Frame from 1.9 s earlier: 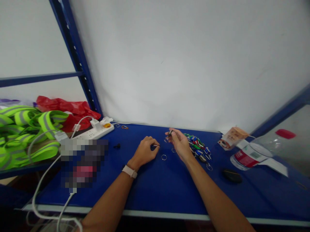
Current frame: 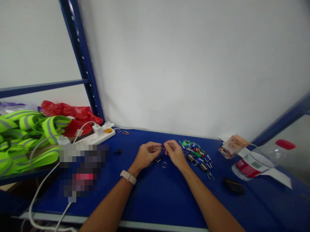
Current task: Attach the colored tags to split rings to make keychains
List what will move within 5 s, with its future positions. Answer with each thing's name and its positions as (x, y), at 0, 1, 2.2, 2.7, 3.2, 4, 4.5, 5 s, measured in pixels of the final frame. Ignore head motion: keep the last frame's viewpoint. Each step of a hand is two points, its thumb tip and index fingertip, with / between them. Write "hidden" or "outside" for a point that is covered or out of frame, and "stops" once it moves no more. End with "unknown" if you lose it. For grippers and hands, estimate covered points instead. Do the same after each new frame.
red tag keychain: (163, 149) (165, 152) hidden hidden hidden (177, 153) stops
black and silver tag: hidden hidden (167, 150) (167, 150) (166, 152) (163, 157) (160, 152) (161, 152)
left hand: (162, 152)/(161, 146) (161, 153)/(162, 152) (156, 151)/(159, 152) (154, 151)/(158, 151) (153, 151)/(156, 151) (157, 156)/(158, 158) (156, 148)/(156, 153) (159, 150)/(157, 157)
right hand: (165, 143)/(165, 144) (165, 145)/(165, 150) (166, 153)/(161, 148) (167, 153)/(162, 144) (165, 152)/(160, 148) (161, 161)/(160, 160) (162, 153)/(163, 154) (160, 155)/(159, 154)

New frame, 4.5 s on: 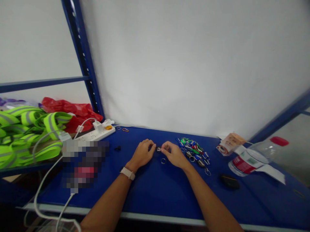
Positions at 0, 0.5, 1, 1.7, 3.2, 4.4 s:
left hand: (156, 145)/(155, 149) (158, 146)/(156, 153) (158, 145)/(157, 152) (152, 145)/(154, 146) (146, 143)/(150, 140) (146, 142)/(150, 140)
right hand: (161, 149)/(162, 150) (159, 152)/(158, 151) (161, 150)/(159, 152) (162, 147)/(161, 149) (191, 142)/(189, 140) (171, 141)/(173, 139)

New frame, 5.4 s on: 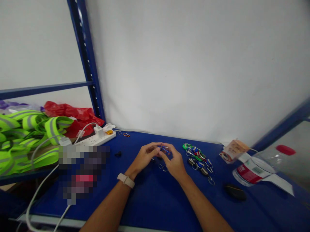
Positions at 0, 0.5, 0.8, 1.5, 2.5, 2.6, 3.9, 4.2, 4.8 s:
blue tag keychain: (163, 149) (159, 148) (153, 142) (152, 143) (159, 151) (159, 151) (141, 146) (145, 148) (155, 152)
left hand: (160, 149)/(163, 144) (158, 146)/(159, 142) (153, 142)/(153, 138) (151, 140)/(153, 139) (163, 153)/(162, 152) (162, 151)/(161, 152) (146, 146)/(147, 142) (149, 148)/(150, 143) (159, 155)/(160, 149)
right hand: (161, 151)/(162, 145) (163, 150)/(161, 148) (166, 148)/(164, 150) (165, 159)/(166, 161) (164, 148)/(163, 152) (163, 149)/(162, 152) (161, 155)/(166, 164) (158, 161)/(163, 169) (166, 151)/(171, 160)

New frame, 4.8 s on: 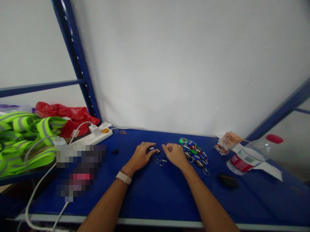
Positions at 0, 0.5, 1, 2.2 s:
blue tag keychain: (151, 148) (152, 153) (153, 155) hidden
left hand: (155, 151)/(157, 144) (157, 156)/(159, 150) (155, 155)/(157, 153) (151, 151)/(155, 151)
right hand: (163, 146)/(167, 155) (163, 145)/(168, 154) (163, 145)/(168, 154) (159, 156)/(165, 163)

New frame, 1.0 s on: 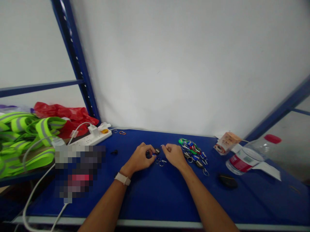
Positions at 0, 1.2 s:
right hand: (163, 145)/(168, 154) (158, 156)/(164, 163)

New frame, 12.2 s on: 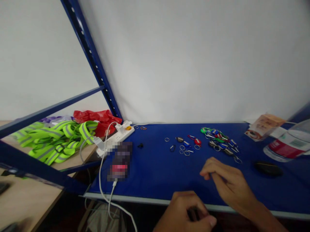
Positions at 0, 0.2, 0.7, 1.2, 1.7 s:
left hand: (211, 222)/(205, 224) (172, 205)/(171, 217) (151, 180)/(155, 193) (197, 133)/(197, 137) (163, 137)/(169, 134)
right hand: (210, 171)/(202, 179) (212, 149)/(206, 156) (210, 134)/(209, 137) (205, 139)/(208, 144) (198, 132)/(198, 136)

